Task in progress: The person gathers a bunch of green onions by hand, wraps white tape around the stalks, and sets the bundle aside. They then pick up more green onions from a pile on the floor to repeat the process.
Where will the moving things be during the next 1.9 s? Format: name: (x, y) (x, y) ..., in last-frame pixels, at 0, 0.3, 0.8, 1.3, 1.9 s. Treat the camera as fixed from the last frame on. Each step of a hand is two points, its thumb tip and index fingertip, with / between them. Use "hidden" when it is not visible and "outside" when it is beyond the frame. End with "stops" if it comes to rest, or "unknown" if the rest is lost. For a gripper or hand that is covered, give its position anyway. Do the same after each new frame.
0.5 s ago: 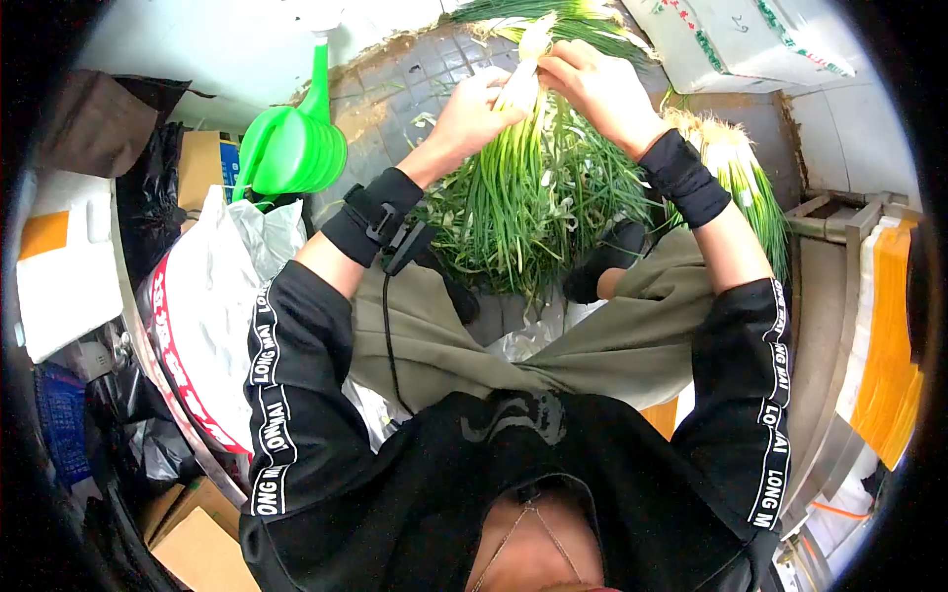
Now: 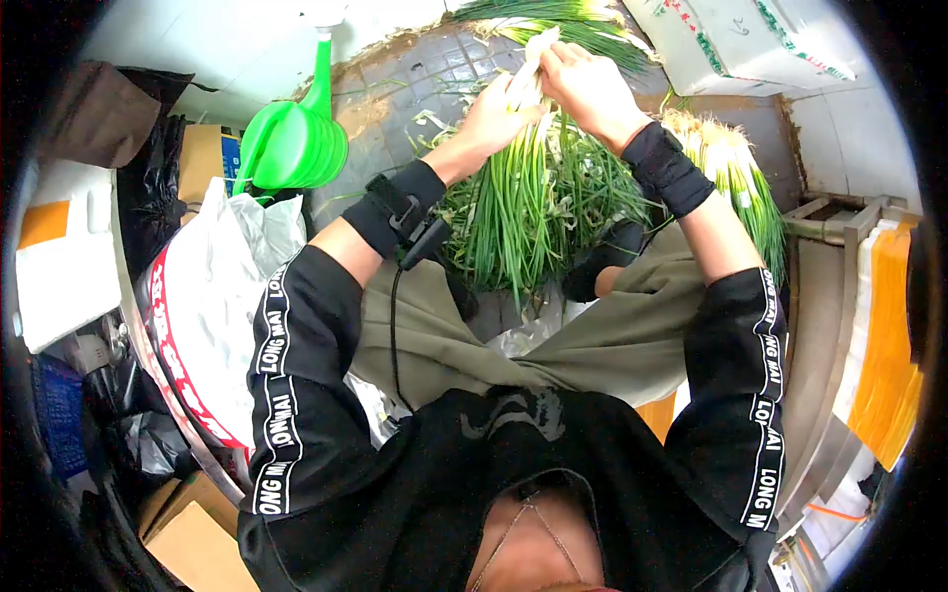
bunch of green onions: (518, 136) (515, 137) (500, 124) (515, 122) (504, 131)
left hand: (545, 105)/(533, 80) (537, 108)/(545, 97) (530, 93)/(535, 68) (556, 86)/(557, 88) (534, 89)/(540, 94)
right hand: (553, 75)/(553, 61) (555, 70)/(561, 58) (566, 59)/(569, 53) (564, 55)/(565, 48) (601, 94)/(585, 84)

